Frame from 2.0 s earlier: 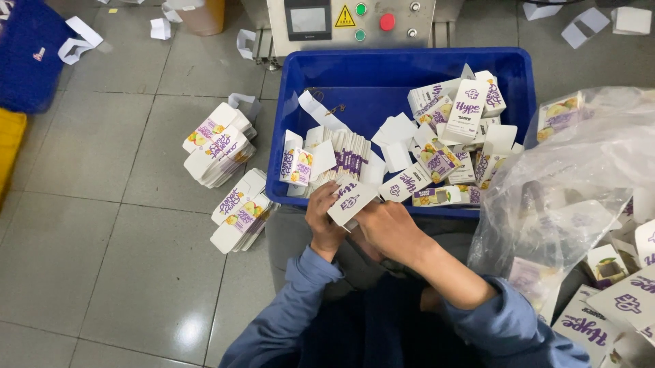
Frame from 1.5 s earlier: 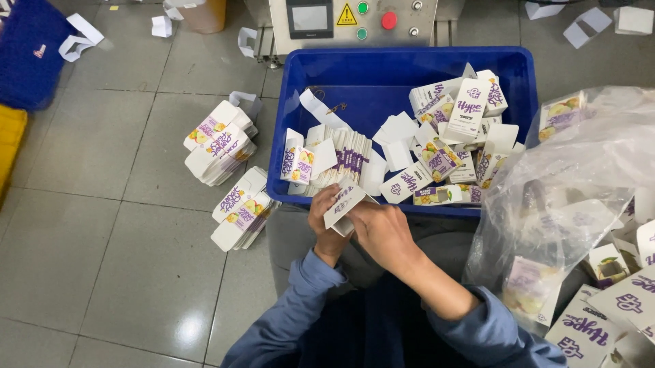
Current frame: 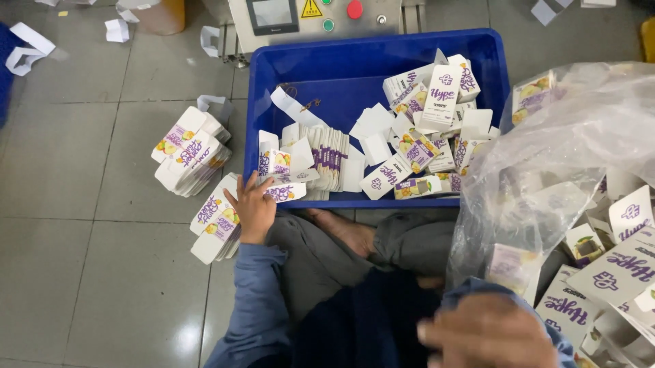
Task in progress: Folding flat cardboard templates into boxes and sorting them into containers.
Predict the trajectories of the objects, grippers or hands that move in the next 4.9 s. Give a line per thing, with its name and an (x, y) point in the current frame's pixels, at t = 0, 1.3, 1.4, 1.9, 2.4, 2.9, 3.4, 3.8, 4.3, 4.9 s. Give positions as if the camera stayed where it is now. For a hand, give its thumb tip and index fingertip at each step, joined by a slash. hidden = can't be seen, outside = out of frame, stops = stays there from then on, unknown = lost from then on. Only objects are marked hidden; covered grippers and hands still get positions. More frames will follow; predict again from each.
white and purple fruit-print box: (417, 150) (337, 174) (335, 174) (329, 171) (329, 178) (336, 188) (338, 185) (335, 186) (330, 186) (282, 148)
white cardboard insert: (376, 148) (371, 144) (369, 145) (384, 149) (387, 164) (351, 194) hidden hidden hidden hidden
left hand: (265, 197)/(274, 179) (354, 190)/(318, 174) (354, 191)/(319, 176) (350, 188)/(313, 174) (344, 191)/(310, 180) (345, 202)/(323, 186) (344, 196)/(324, 191) (343, 195)/(318, 191) (334, 189)/(312, 178) (284, 152)/(262, 132)
right hand: (429, 334)/(427, 326) (375, 156)/(376, 153) (373, 155)/(377, 151) (388, 152)/(389, 144) (386, 177)/(393, 151) (365, 198)/(348, 193) (337, 198)/(341, 202) (346, 199)/(348, 206) (342, 220)/(325, 204) (399, 186)/(397, 172)

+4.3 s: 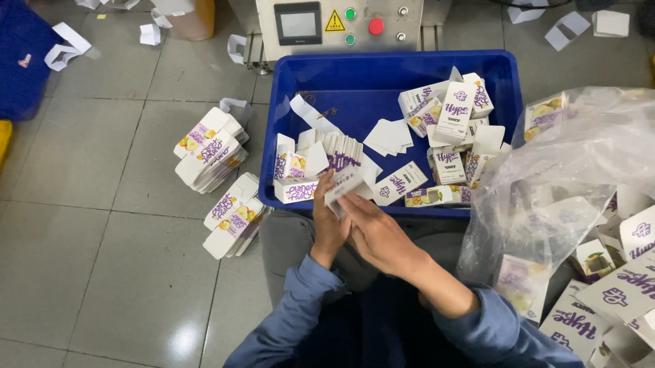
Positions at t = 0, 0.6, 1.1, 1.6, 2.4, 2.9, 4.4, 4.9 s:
white and purple fruit-print box: (348, 190) (298, 153) (308, 155) stops
white and purple fruit-print box: (400, 183) (400, 183) (397, 174) (360, 152) (315, 187) (304, 194) (370, 195) (361, 192)
white cardboard insert: hidden (366, 168) (366, 168) (367, 173) (368, 179) (387, 179) hidden hidden
left hand: (351, 194)/(332, 181) (301, 156)/(281, 135) (330, 173)/(311, 152) (367, 230)/(354, 185) (353, 221)/(321, 212) (348, 220)/(316, 202) (360, 211)/(341, 208) (361, 207)/(335, 206)
right hand: (359, 223)/(345, 206) (413, 196)/(411, 182) (401, 192)/(382, 172) (378, 200)/(361, 172) (381, 180)/(385, 179) (390, 175)/(380, 169) (358, 214)/(353, 218) (362, 225)/(349, 219)

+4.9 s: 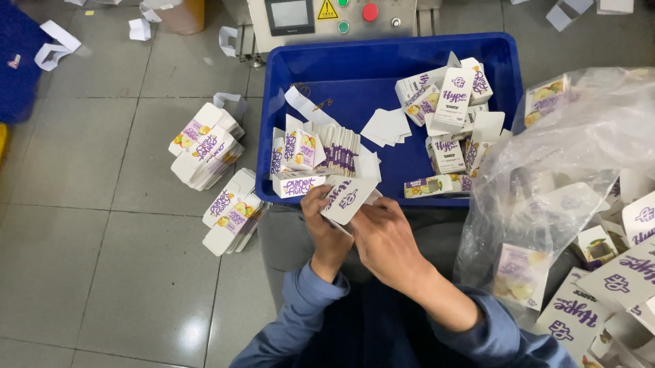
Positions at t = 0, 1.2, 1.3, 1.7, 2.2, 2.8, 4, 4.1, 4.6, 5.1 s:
white and purple fruit-print box: (348, 199) (375, 166) (388, 162) (388, 162) (382, 161) hidden hidden hidden (405, 163) (405, 163)
white and purple fruit-print box: (430, 186) (430, 186) (430, 186) (427, 180) (372, 200) (358, 218) (340, 198) (339, 195) (343, 198) (342, 201)
white cardboard insert: hidden hidden hidden hidden hidden (380, 170) (404, 158) (406, 156) (371, 193) (366, 197)
left hand: (358, 202)/(331, 202) (354, 255)/(344, 233) (353, 257)/(346, 240) (366, 241)/(361, 229) (351, 213)/(347, 205) (368, 246)/(345, 214) (347, 221)/(328, 201) (349, 216)/(324, 196) (363, 213)/(335, 192) (353, 214)/(331, 197)
right hand: (359, 221)/(346, 215) (381, 163)/(404, 158) (386, 166)/(404, 155) (431, 189)/(434, 171) (362, 158)/(361, 150) (378, 162)/(375, 161) (394, 174)/(409, 143) (390, 177)/(406, 145) (382, 196)/(366, 192) (366, 205)/(352, 194)

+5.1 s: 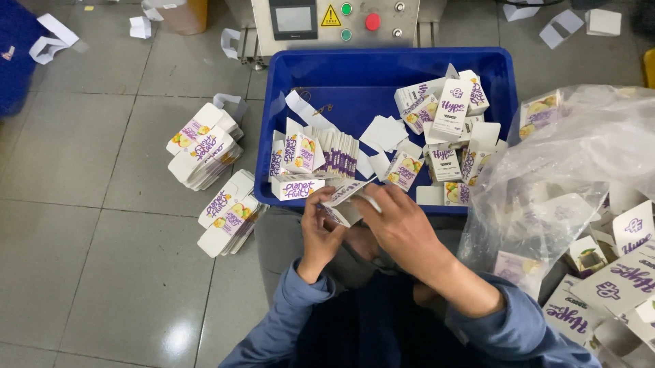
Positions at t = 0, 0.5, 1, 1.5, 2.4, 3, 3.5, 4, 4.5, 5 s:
white and purple fruit-print box: (404, 169) (404, 169) (404, 169) (404, 169) (404, 169) (396, 163) (393, 154) (364, 189) (400, 231) hidden
white and purple fruit-print box: (346, 202) (340, 202) (345, 203) (334, 209) (345, 220) (311, 209) (311, 204) (324, 180) (381, 211) hidden
left hand: (352, 218)/(331, 201) (351, 214)/(325, 202) (352, 214)/(327, 205) (350, 215)/(324, 188) (362, 240)/(341, 217) (336, 230)/(312, 212) (331, 220)/(309, 206) (364, 230)/(330, 180) (396, 276)/(378, 200) (301, 183)/(285, 159)
right hand: (366, 208)/(353, 197) (354, 206)/(352, 206) (361, 204)/(368, 215) (338, 225)/(330, 207) (404, 315)/(394, 295) (384, 173)/(407, 157) (379, 174)/(417, 145) (353, 230)/(391, 183) (390, 269)/(412, 204) unknown

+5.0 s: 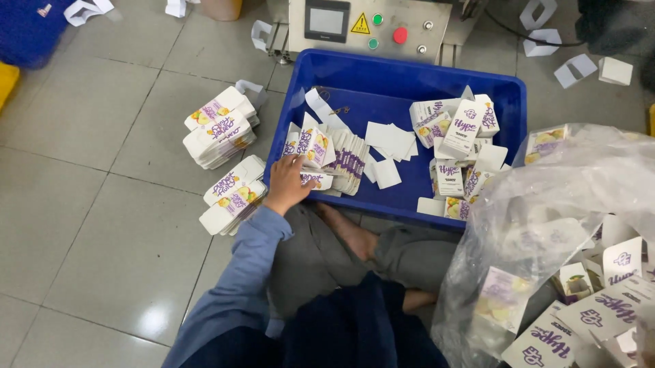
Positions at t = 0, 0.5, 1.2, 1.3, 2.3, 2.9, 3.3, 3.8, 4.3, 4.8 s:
white and purple fruit-print box: (312, 180) (307, 165) (345, 221) (349, 221) outside outside outside outside hidden hidden
white and purple fruit-print box: (314, 146) (314, 146) (314, 146) (314, 146) (318, 147) (313, 148) (312, 145) (385, 213) (645, 321) hidden
left hand: (314, 183)/(303, 157) (308, 181)/(300, 165) (336, 239)/(347, 203) (340, 241)/(351, 206) (327, 155)/(314, 138) (314, 147)/(301, 128) (310, 149)/(298, 128) (376, 237)/(371, 193) (332, 185)/(320, 160) (304, 168)/(295, 149)

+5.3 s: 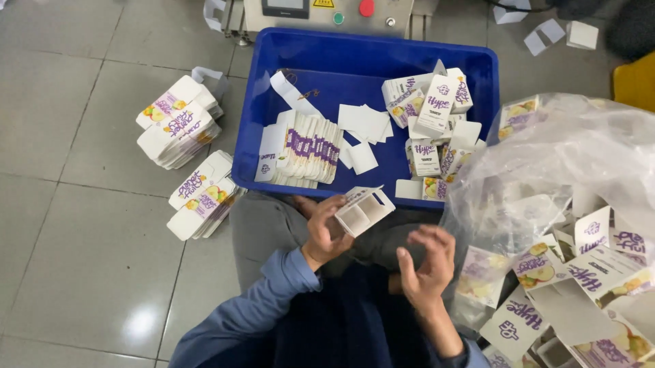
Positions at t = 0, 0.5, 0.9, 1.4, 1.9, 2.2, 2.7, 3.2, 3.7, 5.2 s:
white and purple fruit-print box: (363, 212) (382, 234) (439, 266) (629, 247) hidden hidden hidden hidden hidden hidden
white and purple fruit-print box: (425, 157) (425, 157) (425, 157) (425, 157) (421, 153) (402, 153) (308, 153) (303, 156) (280, 159) (269, 177)
white cardboard insert: (362, 157) (362, 157) (362, 157) (362, 157) (362, 157) (362, 157) (362, 157) (347, 160) (356, 179) (346, 193)
left hand: (355, 226)/(337, 205) (372, 251)/(359, 229) (403, 305)/(400, 241) (358, 229)/(353, 217) (359, 237)/(349, 232) (359, 226)/(354, 223) (329, 178)/(301, 157) (318, 176)/(283, 154) (303, 173)/(281, 163) (304, 188)/(277, 174)
right hand: (399, 251)/(409, 237) (381, 268)/(417, 237) (435, 297)/(447, 267) (398, 235)/(402, 217) (409, 168)/(431, 159) (403, 158)/(414, 158) (368, 161)/(370, 151) (362, 168)/(354, 167) (365, 174)/(357, 168) (349, 203)/(360, 166)

